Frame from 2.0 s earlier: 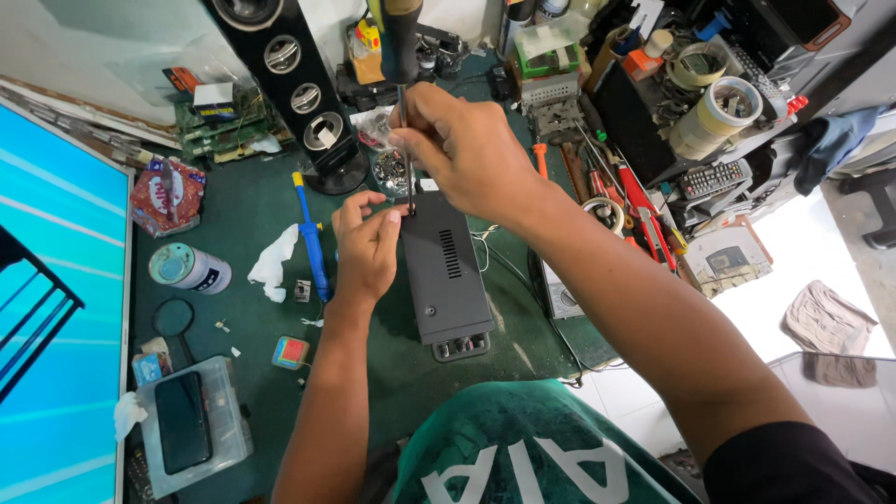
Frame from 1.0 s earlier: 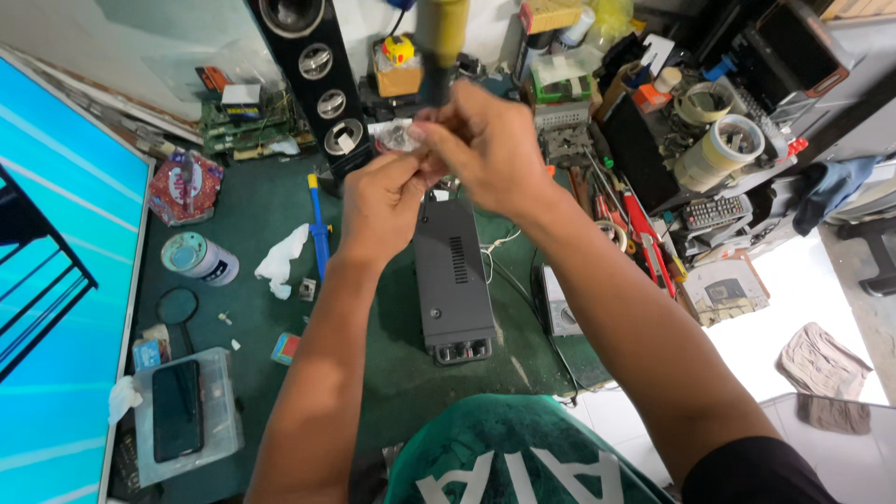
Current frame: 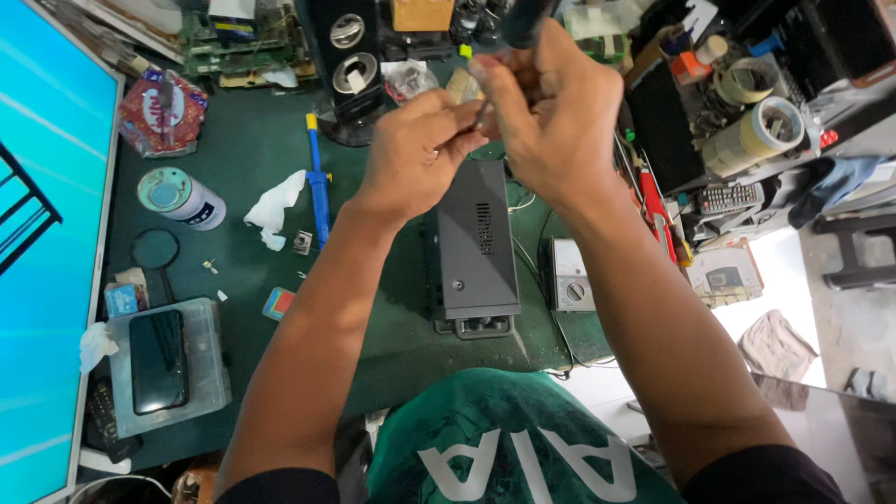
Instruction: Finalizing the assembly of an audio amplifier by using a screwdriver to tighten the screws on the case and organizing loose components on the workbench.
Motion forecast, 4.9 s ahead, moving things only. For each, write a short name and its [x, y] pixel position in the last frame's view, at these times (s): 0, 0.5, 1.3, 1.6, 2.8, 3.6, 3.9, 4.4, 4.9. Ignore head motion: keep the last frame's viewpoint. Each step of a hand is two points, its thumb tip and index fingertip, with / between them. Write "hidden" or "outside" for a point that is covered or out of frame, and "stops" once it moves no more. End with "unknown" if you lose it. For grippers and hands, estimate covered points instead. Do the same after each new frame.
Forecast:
long screwdriver with yellow and black handle: [517, 42] [490, 25] [712, 59] [679, 177] [610, 247] [622, 245] [631, 255] [644, 261] [678, 243]
left hand: [483, 138]/[495, 115] [475, 141]/[487, 112] [384, 122]/[372, 82] [397, 165]/[403, 159] [414, 147]/[414, 150] [420, 117]/[414, 120] [412, 118]/[406, 108] [401, 140]/[398, 125] [396, 151]/[399, 138]
right hand: [485, 70]/[498, 81] [508, 16]/[491, 9] [730, 109]/[747, 39] [720, 175]/[712, 180] [631, 246]/[625, 243] [644, 247]/[639, 239] [655, 259]/[648, 251] [666, 267]/[662, 268] [703, 250]/[699, 250]

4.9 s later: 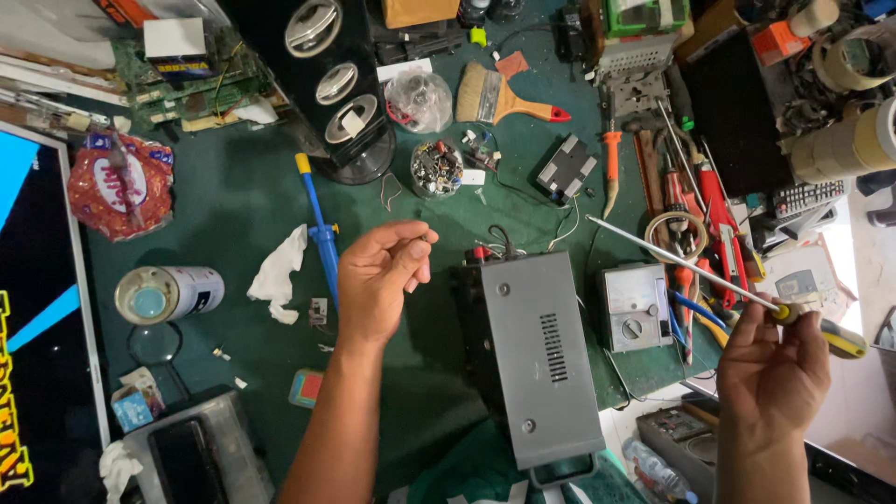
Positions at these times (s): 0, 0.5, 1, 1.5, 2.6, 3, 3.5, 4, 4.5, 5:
long screwdriver with yellow and black handle: [777, 309] [771, 306] [761, 290] [763, 295] [758, 295] [760, 299] [755, 294] [788, 310] [798, 395] [880, 494]
small metal screw: hidden hidden hidden hidden hidden hidden [440, 163] [449, 244] [461, 360] [506, 402]
left hand: [425, 254]/[426, 237] [429, 239]/[433, 233] [433, 177]/[441, 169] [435, 179]/[437, 175] [449, 177]/[441, 177] [450, 179]/[444, 182] [437, 176]/[437, 174] [433, 245]/[436, 238] [446, 368]/[457, 363] [485, 406]/[493, 395]
right hand: [813, 325]/[805, 320] [813, 315]/[796, 310] [798, 300]/[785, 294] [799, 305]/[786, 299] [792, 306]/[780, 301] [794, 311]/[781, 304] [790, 305]/[779, 299] [835, 325]/[819, 307] [858, 423]/[842, 389] [798, 489]/[839, 468]

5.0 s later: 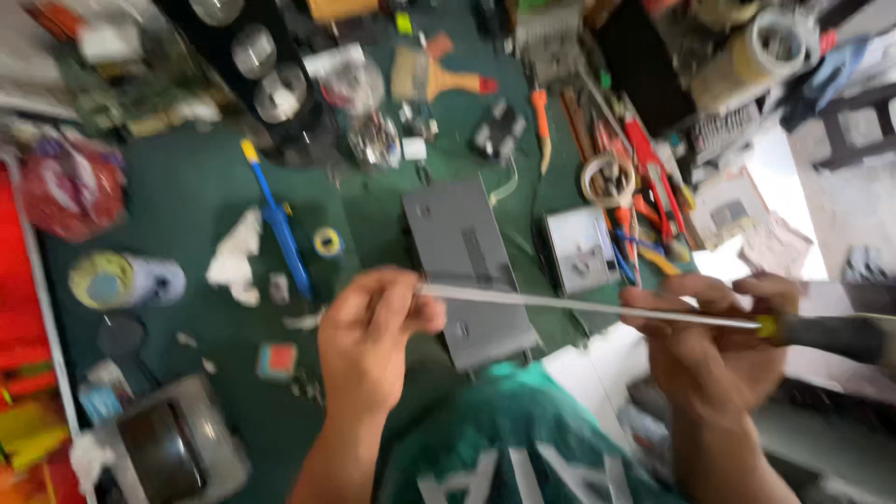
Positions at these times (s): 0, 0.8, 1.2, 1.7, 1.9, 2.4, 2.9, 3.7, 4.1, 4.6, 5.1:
long screwdriver with yellow and black handle: [760, 326] [598, 292] [572, 280] [559, 273] [549, 240] [540, 273] [514, 263] [666, 190] [697, 175] [654, 182] [654, 182]
dark grey audio amplifier: [469, 276] [469, 276] [469, 276] [469, 276] [469, 276] [469, 276] [469, 276] [469, 276] [453, 276] [398, 303] [396, 317]
small metal screw: [419, 288] [464, 329] [462, 333] hidden hidden hidden [474, 367] hidden hidden hidden hidden
left hand: [399, 294]/[412, 292] [449, 340]/[469, 329] [447, 340]/[464, 326] [523, 367]/[503, 343] [483, 348]/[494, 321] [520, 377]/[523, 328] [465, 347]/[496, 323] [491, 322]/[452, 274] [493, 344]/[430, 276] [392, 327]/[307, 293] [361, 378]/[306, 354]
right hand: [699, 342]/[727, 313] [528, 352]/[531, 335] [507, 362]/[538, 346] [501, 407]/[522, 379] [531, 393]/[515, 351] [503, 406]/[534, 375] [516, 406]/[518, 372] outside [699, 233]/[704, 219] [645, 234]/[647, 221] [504, 324]/[488, 287]

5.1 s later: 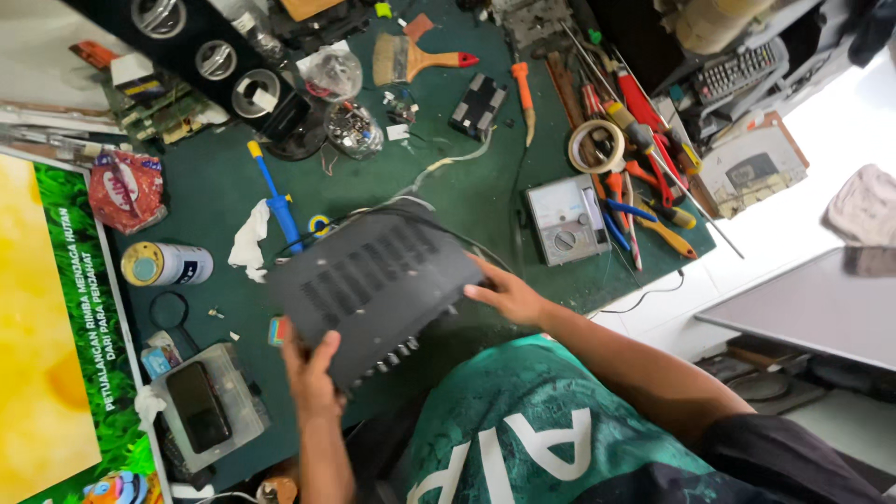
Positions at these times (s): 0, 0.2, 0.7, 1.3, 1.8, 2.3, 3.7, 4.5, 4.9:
dark grey audio amplifier: [375, 293] [415, 267] [429, 249] [439, 257] stops
orange-handled soldering iron: [522, 85] [522, 85] [522, 85] [522, 85] [549, 65] [558, 58] [567, 51] stops
left hand: [333, 344]/[292, 324] [374, 312]/[332, 291] [371, 269]/[350, 259] [365, 222]/[358, 211] [385, 175]/[384, 166] [501, 132]/[509, 121] [408, 167]/[416, 157] [349, 146]/[325, 129] [369, 154]/[328, 123]
right hand: [472, 297]/[465, 263] [496, 294]/[499, 256] [504, 285]/[517, 245] [525, 123]/[533, 126] [548, 94]/[554, 88] [550, 85]/[564, 79] [505, 139]/[512, 123] [357, 98]/[352, 97] [386, 131]/[381, 91]

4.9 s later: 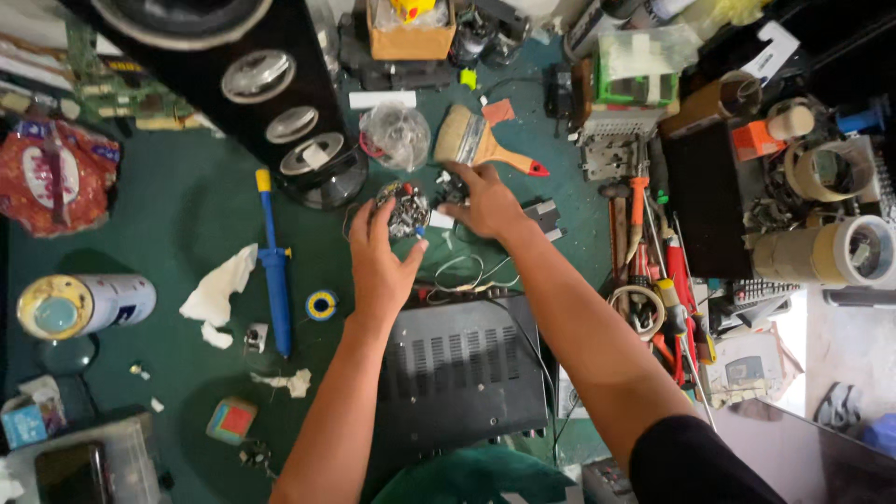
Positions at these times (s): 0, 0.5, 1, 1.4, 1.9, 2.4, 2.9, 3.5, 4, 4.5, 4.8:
clear jar of screws and small components: [402, 210] [407, 206] [405, 210] [409, 205] [406, 206] [409, 205] [412, 204] [406, 210] [392, 222] [520, 100] [569, 27]
small circuit board with wires: [451, 188] [455, 193] [401, 204] [407, 206] [407, 206] [407, 206] [407, 206] hidden hidden hidden hidden
left hand: [424, 250]/[392, 206] [413, 251]/[391, 214] [417, 236]/[386, 193] [413, 228]/[396, 199] [414, 234]/[393, 200] [400, 239]/[381, 205] [436, 251]/[375, 189] [426, 249]/[379, 189] [398, 261]/[381, 213] [400, 292]/[393, 256] [427, 306]/[409, 278]
right hand: [443, 220]/[451, 172] [461, 196]/[468, 173] [408, 212]/[414, 189] [469, 192]/[463, 181] [458, 217]/[447, 196] [446, 208]/[447, 183] [441, 233]/[439, 207] [438, 251]/[427, 192] [398, 260]/[390, 199] [511, 124]/[533, 57] [543, 38]/outside

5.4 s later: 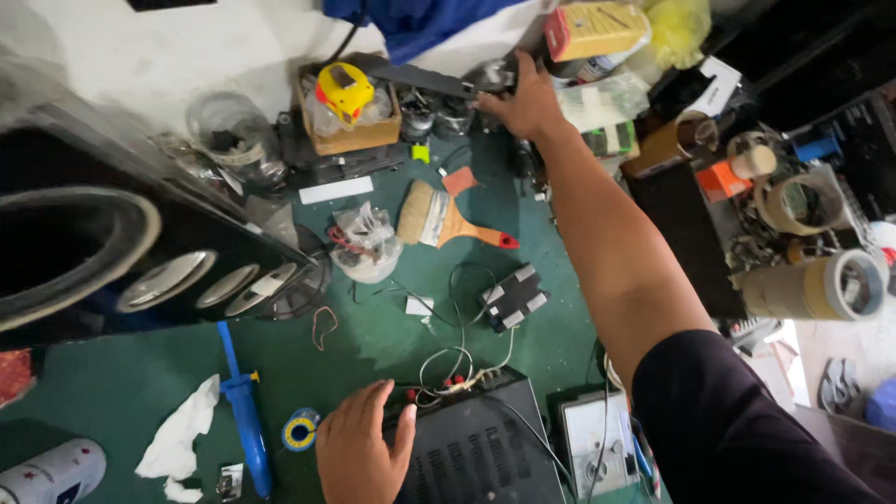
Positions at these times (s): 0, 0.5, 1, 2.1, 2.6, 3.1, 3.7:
wooden paintbrush with red tip: [448, 221] [448, 221] [450, 215] [472, 157] stops
small white rectangular piece: [419, 305] [419, 305] [419, 305] [425, 304] [437, 249] hidden hidden
left hand: [412, 413]/[392, 388] [413, 413]/[395, 390] [414, 416]/[397, 394] [413, 420]/[394, 402] [380, 356]/[371, 344] [374, 347]/[372, 341] [418, 264]/[413, 262]
right hand: [474, 100]/[517, 40] [506, 162]/[509, 143] [477, 246]/[476, 213] [432, 328]/[417, 310] [450, 270]/[446, 261] [526, 85]/[530, 79] [428, 280]/[426, 263]

